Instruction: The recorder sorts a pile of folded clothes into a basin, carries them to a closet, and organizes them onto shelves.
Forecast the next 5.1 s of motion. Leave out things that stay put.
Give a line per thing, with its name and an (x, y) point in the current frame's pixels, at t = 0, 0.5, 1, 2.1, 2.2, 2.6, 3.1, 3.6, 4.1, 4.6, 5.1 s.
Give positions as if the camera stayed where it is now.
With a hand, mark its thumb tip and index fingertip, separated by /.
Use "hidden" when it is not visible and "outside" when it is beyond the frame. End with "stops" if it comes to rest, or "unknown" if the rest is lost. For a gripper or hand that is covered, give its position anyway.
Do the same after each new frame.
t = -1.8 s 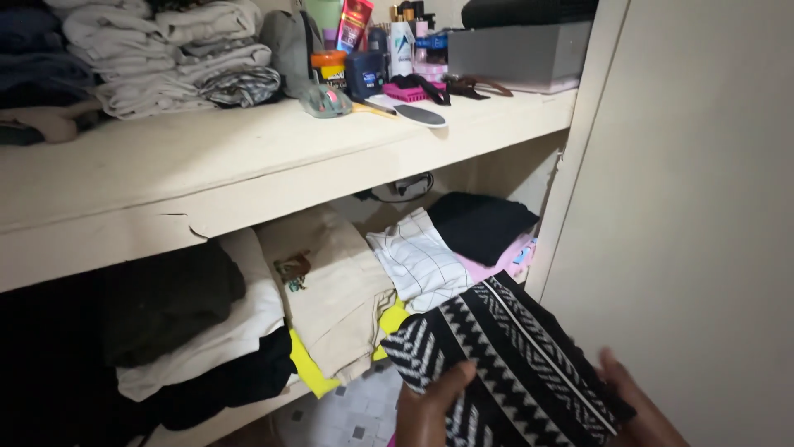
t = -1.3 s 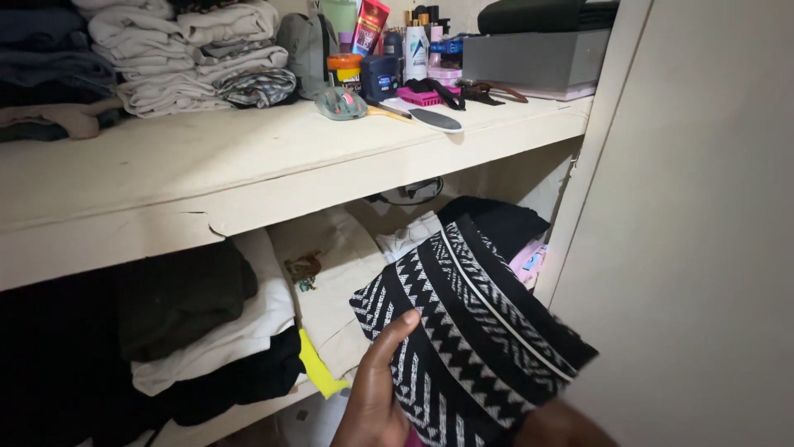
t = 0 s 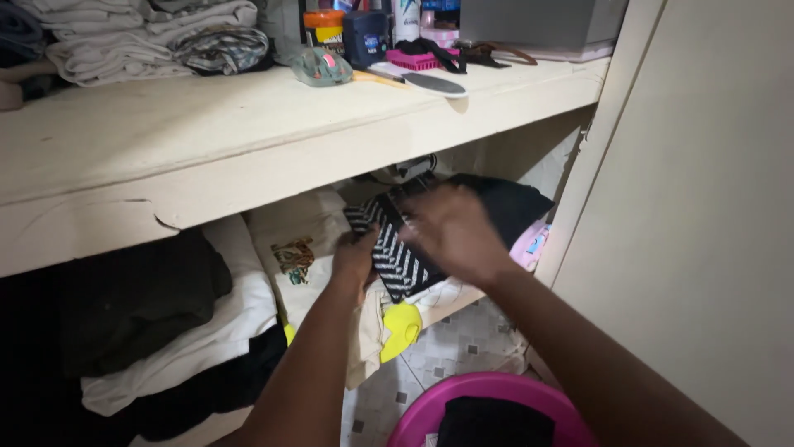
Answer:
black and white patterned garment: (395, 245) (397, 207) (258, 141) stops
folded black garment: (494, 423) (494, 423) (494, 423) (352, 290) (352, 296) (477, 329) (453, 248) (302, 88) stops
white striped garment: (418, 417) (418, 417) (418, 417) (418, 417) (418, 417) (418, 417) (418, 417) (418, 417) (380, 274) (401, 240) (479, 199)
left hand: (376, 224)/(376, 231) (382, 278)/(377, 252) (339, 238)/(333, 213) (332, 305)/(311, 292) (342, 302)/(341, 284) (438, 300)/(416, 268) (416, 252)/(412, 255) (330, 234)/(335, 223) (341, 258)/(347, 252) (387, 256)/(370, 245) (438, 186)/(427, 193)
right hand: (402, 238)/(408, 209) (407, 264)/(392, 204) (392, 230)/(389, 164) (395, 288)/(384, 270) (399, 279)/(381, 258) (517, 340)/(483, 322) (509, 226)/(504, 215) (435, 273)/(435, 272) (397, 287)/(404, 289) (418, 240)/(409, 225) (495, 259)/(482, 242)

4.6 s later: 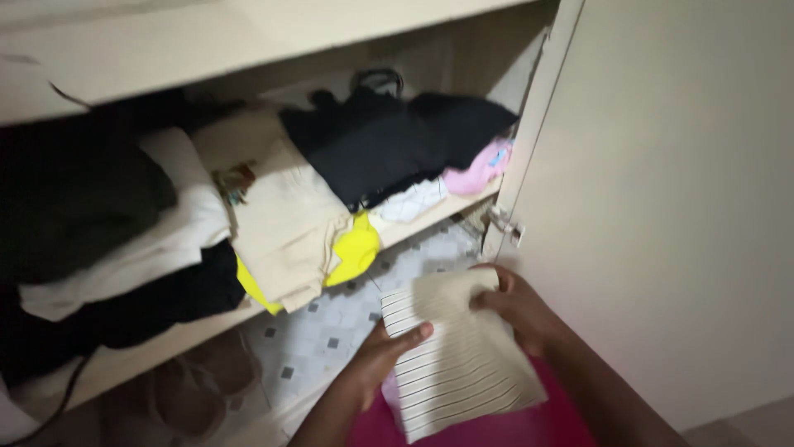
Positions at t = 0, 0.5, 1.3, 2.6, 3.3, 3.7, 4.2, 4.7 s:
white striped garment: (459, 354) (613, 389) (557, 197) (521, 155) stops
folded light pink garment: (391, 392) (391, 392) (391, 392) (501, 407) (585, 356) (406, 203) (434, 190) (361, 68)
left hand: (433, 326)/(414, 300) (509, 272)/(490, 266) (494, 198)/(477, 195) (476, 361)/(463, 332) (588, 340)/(548, 303) (372, 169)/(364, 176) (436, 191)/(414, 163) (454, 144)/(465, 130)
right hand: (470, 308)/(460, 283) (566, 355)/(549, 326) (568, 182)/(567, 185) (503, 386)/(494, 365) (564, 351)/(549, 323) (424, 161)/(408, 178) (492, 125)/(501, 128) (530, 206)/(533, 189)

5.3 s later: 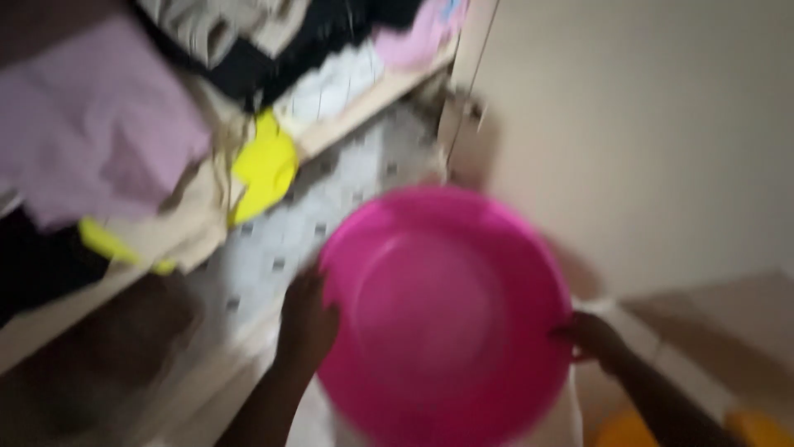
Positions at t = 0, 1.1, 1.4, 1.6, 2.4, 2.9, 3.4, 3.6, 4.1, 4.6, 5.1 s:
pink plastic basin: (440, 317) outside hidden hidden hidden hidden hidden hidden hidden hidden hidden

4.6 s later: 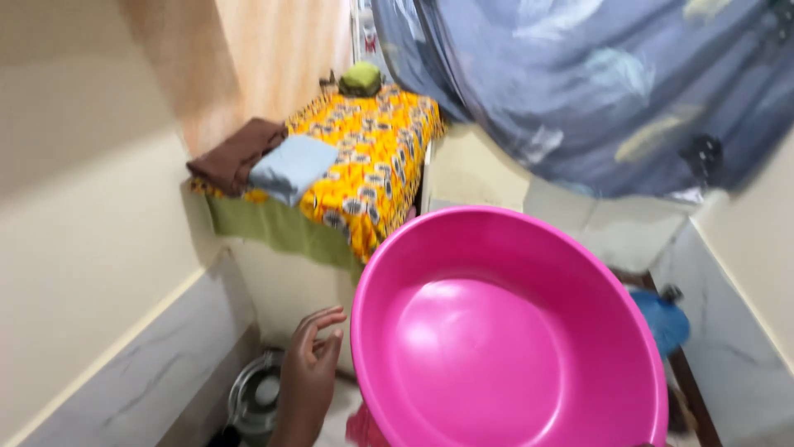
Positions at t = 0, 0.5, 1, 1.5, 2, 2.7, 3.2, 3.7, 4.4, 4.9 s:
pink plastic basin: (506, 341) (489, 231) (423, 148) (397, 125) (397, 41) stops
folded light blue garment: (293, 166) (293, 166) (293, 166) (295, 160) (298, 27) (380, 109) (391, 146) stops
brown and red folded garments: (236, 155) (236, 155) (236, 155) (236, 155) (236, 155) (236, 155) (256, 165) (239, 187) (359, 15) (381, 106)
left hand: (338, 333)/(343, 318) (353, 210)/(349, 205) (277, 208)/(287, 222) (276, 198)/(266, 206) (265, 85)/(265, 87) (355, 106)/(352, 108) (287, 182)/(253, 152) (241, 190)/(227, 178) (340, 49)/(338, 39) (372, 137)/(378, 110)
right hand: (643, 420)/(637, 417) (599, 277)/(594, 267) (497, 165)/(492, 172) (448, 132)/(453, 138) (397, 71)/(392, 66) (378, 109)/(372, 113) (386, 138)/(367, 127) (386, 138)/(371, 138) (370, 29)/(354, 62) (396, 131)/(392, 134)

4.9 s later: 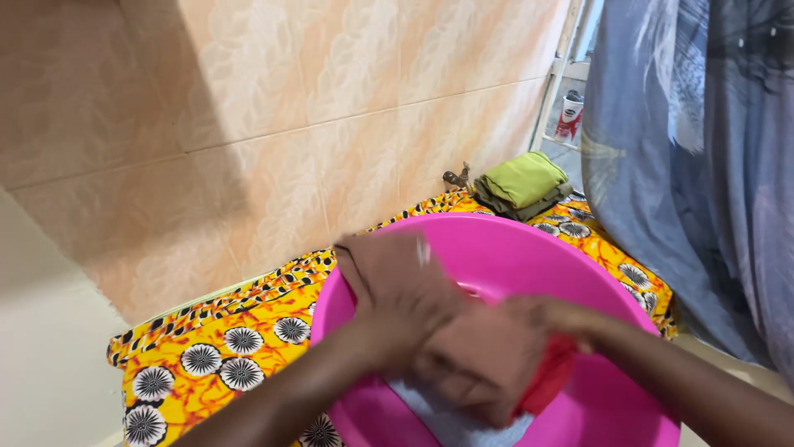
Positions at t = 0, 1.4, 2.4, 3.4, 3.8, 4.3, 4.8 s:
pink plastic basin: (496, 335) (496, 335) (496, 335) (496, 335) (496, 335) (514, 255) (495, 287)
brown and red folded garments: (453, 329) (459, 269) stops
lime and olive folded garments: (521, 185) (521, 185) (545, 165) (559, 266) (552, 249) stops
left hand: (425, 361)/(463, 304) (532, 216)/(521, 196) (533, 251)/(517, 236) (460, 303)/(453, 284) (473, 286)/(457, 255) (421, 309)/(378, 295) (396, 411)/(340, 368)
right hand: (497, 340)/(491, 333) (533, 179)/(530, 187) (554, 167)/(541, 167) (522, 264)/(510, 250) (547, 224)/(550, 190) (601, 277)/(583, 266) (610, 270)/(585, 257)

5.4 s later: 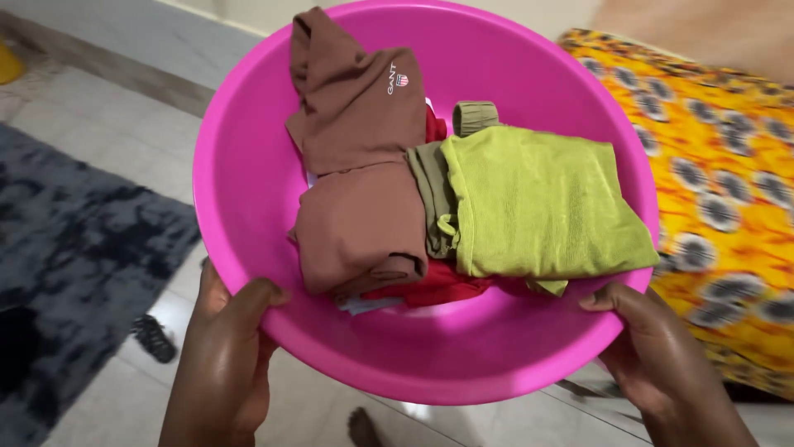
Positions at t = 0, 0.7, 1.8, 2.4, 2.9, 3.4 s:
pink plastic basin: (427, 202) (214, 95) outside outside outside outside
left hand: (278, 282)/(266, 227) (158, 230)/(140, 195) outside outside outside outside
right hand: (591, 294)/(576, 274) (403, 182)/(397, 174) (200, 77)/(201, 78) (122, 35)/(122, 40) (42, 11)/(46, 14) outside

